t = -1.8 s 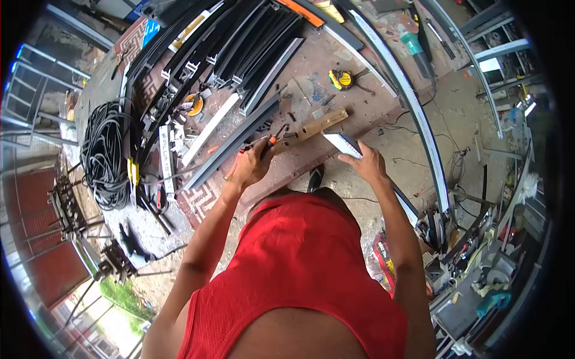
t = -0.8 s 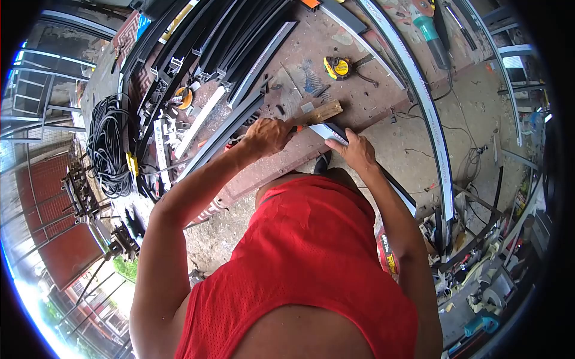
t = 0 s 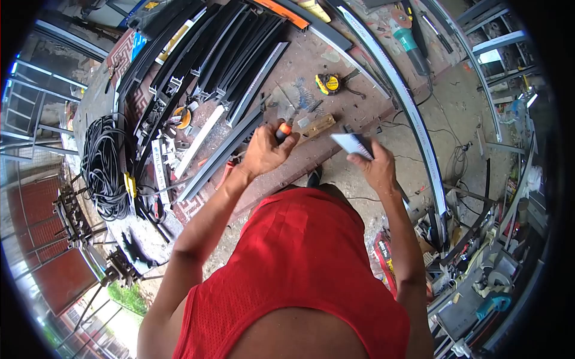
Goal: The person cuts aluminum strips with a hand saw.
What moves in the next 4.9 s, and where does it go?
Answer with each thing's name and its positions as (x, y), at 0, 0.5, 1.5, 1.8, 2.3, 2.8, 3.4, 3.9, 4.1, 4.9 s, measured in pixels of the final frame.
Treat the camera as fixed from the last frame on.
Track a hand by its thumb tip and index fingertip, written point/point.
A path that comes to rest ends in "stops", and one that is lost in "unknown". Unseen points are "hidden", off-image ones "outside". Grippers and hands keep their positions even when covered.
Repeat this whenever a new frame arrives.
orange and black utility knife: (283, 132) (246, 147) (215, 135) (211, 126) (213, 127) (277, 90) (298, 138) (255, 149) (250, 151) (293, 156)
black aluminum strip with white film: (375, 164) (381, 142) (354, 153) (337, 150) (322, 162) (335, 159) (342, 183) (328, 181) (327, 181) (319, 180)
left hand: (296, 137)/(287, 140) (264, 141)/(276, 139) (217, 109)/(218, 115) (220, 107)/(214, 106) (227, 109)/(229, 108) (302, 90)/(295, 81) (301, 139)/(303, 130) (262, 150)/(258, 146) (261, 156)/(256, 148) (296, 165)/(285, 154)
right hand: (348, 156)/(362, 140) (459, 159)/(437, 144) (444, 181)/(466, 171) (441, 183)/(454, 176) (421, 203)/(420, 191) (319, 162)/(342, 138) (327, 187)/(340, 159) (313, 187)/(327, 161) (311, 186)/(325, 162) (308, 185)/(324, 164)

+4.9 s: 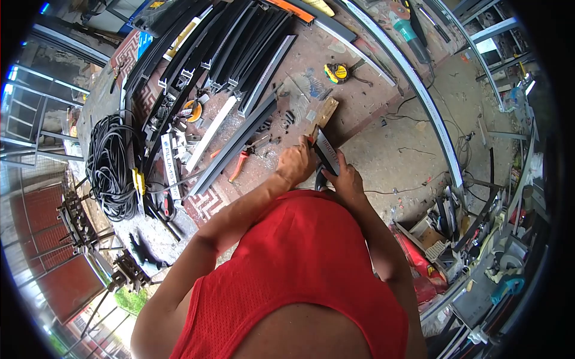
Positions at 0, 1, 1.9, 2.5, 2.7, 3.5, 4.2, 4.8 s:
orange and black utility knife: (308, 142) (312, 147) (313, 145) (162, 70) (168, 50) (157, 50) (139, 79) (168, 115)
black aluminum strip with white film: (334, 166) (334, 165) (384, 119) (158, 58) (170, 35) (163, 36) (137, 51) (137, 51)
black aluminum strip with white film: hidden hidden hidden hidden hidden hidden (152, 71) (214, 75)
left hand: (311, 151)/(299, 141) (317, 153)/(306, 148) (343, 170)/(326, 130) (169, 69)/(164, 74) (176, 49)/(169, 52) (164, 52)/(159, 48) (143, 79)/(137, 83) (182, 114)/(185, 110)
right hand: (324, 171)/(337, 150) (324, 174)/(336, 150) (408, 115)/(421, 74) (316, 165)/(321, 154) (322, 166)/(330, 157) (317, 161)/(325, 155) (313, 157)/(320, 145) (294, 114)/(294, 107)

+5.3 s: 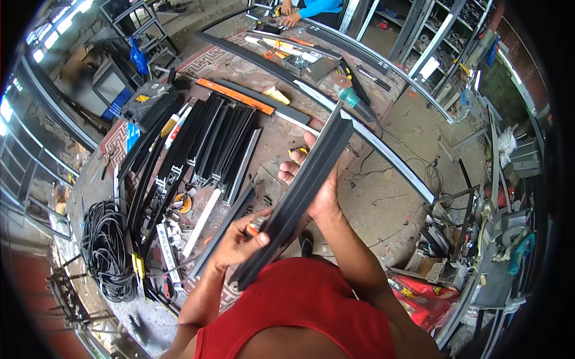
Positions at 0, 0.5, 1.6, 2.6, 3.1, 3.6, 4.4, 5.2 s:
orange and black utility knife: (253, 228) (269, 234) (266, 232) (272, 238) (280, 214) (268, 216) (291, 226) (294, 226)
black aluminum strip with white film: (298, 197) (314, 181) (311, 188) (346, 222) (351, 228) (348, 225) (324, 236) (326, 234)
left hand: (269, 236)/(272, 215) (289, 234)/(289, 204) (272, 233)/(287, 220) (283, 240)/(269, 245) (291, 219)/(278, 221) (275, 217)/(269, 215) (297, 228)/(289, 231) (299, 227)/(292, 229)
right hand: (347, 152)/(304, 134) (371, 127)/(362, 129) (378, 151)/(365, 135) (306, 212)/(316, 213) (311, 221)/(323, 220) (308, 221)/(319, 219) (304, 226)/(311, 223) (305, 223)/(311, 222)

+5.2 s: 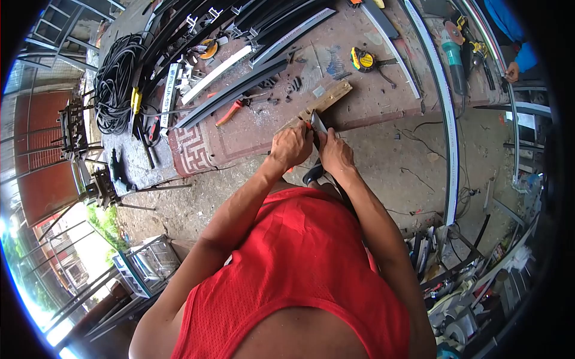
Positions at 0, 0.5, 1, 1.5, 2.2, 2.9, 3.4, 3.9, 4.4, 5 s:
orange and black utility knife: (307, 128) (307, 130) (282, 126) (295, 120) (273, 132) (276, 120) (269, 116) (272, 112) (278, 119) (272, 123)
black aluminum strip with white film: (334, 162) (334, 161) (349, 167) (411, 154) (400, 131) (389, 146) (376, 138) stops
wooden block: (316, 108) (316, 108) (316, 108) (316, 108) (316, 108) (313, 108) (303, 106) stops
left hand: (310, 133)/(303, 130) (312, 133)/(303, 131) (288, 133)/(280, 129) (311, 123)/(310, 135) (283, 119)/(303, 124) (284, 136)/(280, 119) (279, 131)/(273, 113) (277, 119)/(269, 110) (289, 122)/(282, 121) (278, 128)/(272, 128)
right hand: (321, 133)/(329, 137) (320, 133)/(329, 137) (342, 129)/(348, 132) (497, 150)/(494, 151) (482, 161)/(469, 136) (365, 126)/(362, 125) (351, 118)/(348, 119) stops

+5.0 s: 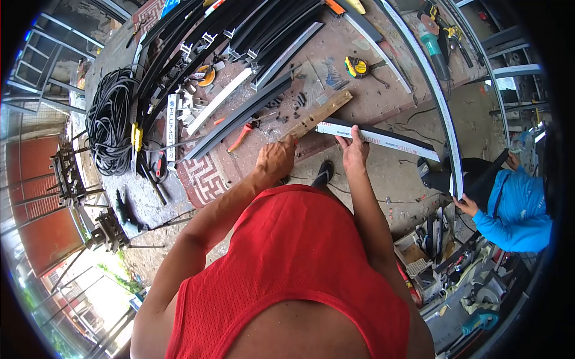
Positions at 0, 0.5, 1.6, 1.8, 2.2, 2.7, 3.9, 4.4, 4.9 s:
orange and black utility knife: (287, 141) (271, 129) (243, 165) (232, 161) (151, 91) (137, 80) (172, 29) (209, 31) (185, 88)
black aluminum strip with white film: (379, 138) (382, 135) (326, 123) (316, 128) (191, 38) (181, 33) (210, 7) (196, 20) (196, 20)
black aluminum strip with white film: hidden hidden hidden hidden hidden hidden (334, 35) (292, 62) (281, 72)
left hand: (294, 145)/(288, 145) (289, 138)/(273, 133) (265, 180)/(271, 159) (253, 171)/(261, 154) (165, 84)/(157, 80) (159, 73)/(148, 66) (189, 21)/(176, 19) (224, 14)/(235, 18) (158, 64)/(178, 62)
right hand: (354, 126)/(353, 126) (357, 130)/(353, 125) (400, 49)/(401, 42) (387, 60)/(387, 60) (350, 72)/(351, 70) (369, 110)/(372, 111) (332, 75)/(361, 56) (312, 93)/(320, 59) (411, 107)/(394, 84)

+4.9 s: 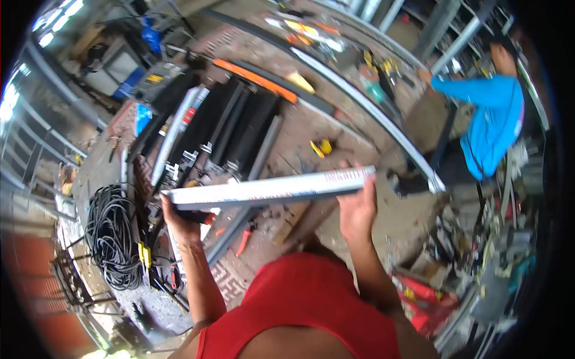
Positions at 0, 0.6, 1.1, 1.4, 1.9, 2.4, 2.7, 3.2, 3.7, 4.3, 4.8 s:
orange and black utility knife: (190, 215) (202, 216) (242, 224) (259, 251) (245, 250) (259, 244) (263, 233) (261, 231) (269, 236) stops
black aluminum strip with white film: (271, 190) (287, 195) (328, 200) (341, 181) (330, 196) (323, 197) (324, 197) (325, 189) stops
left hand: (161, 195)/(177, 191) (174, 189)/(195, 185) (249, 211)/(261, 204) (289, 245)/(276, 231) (250, 253)/(244, 249) (268, 248)/(257, 240) (273, 242)/(261, 228) (267, 237)/(262, 230) stops
right hand: (376, 180)/(358, 164) (404, 187)/(384, 174) (357, 181)/(343, 177) (329, 183)/(335, 177) (321, 193)/(327, 192) (313, 197)/(324, 204) (306, 205)/(321, 203) (301, 211)/(328, 201) stops

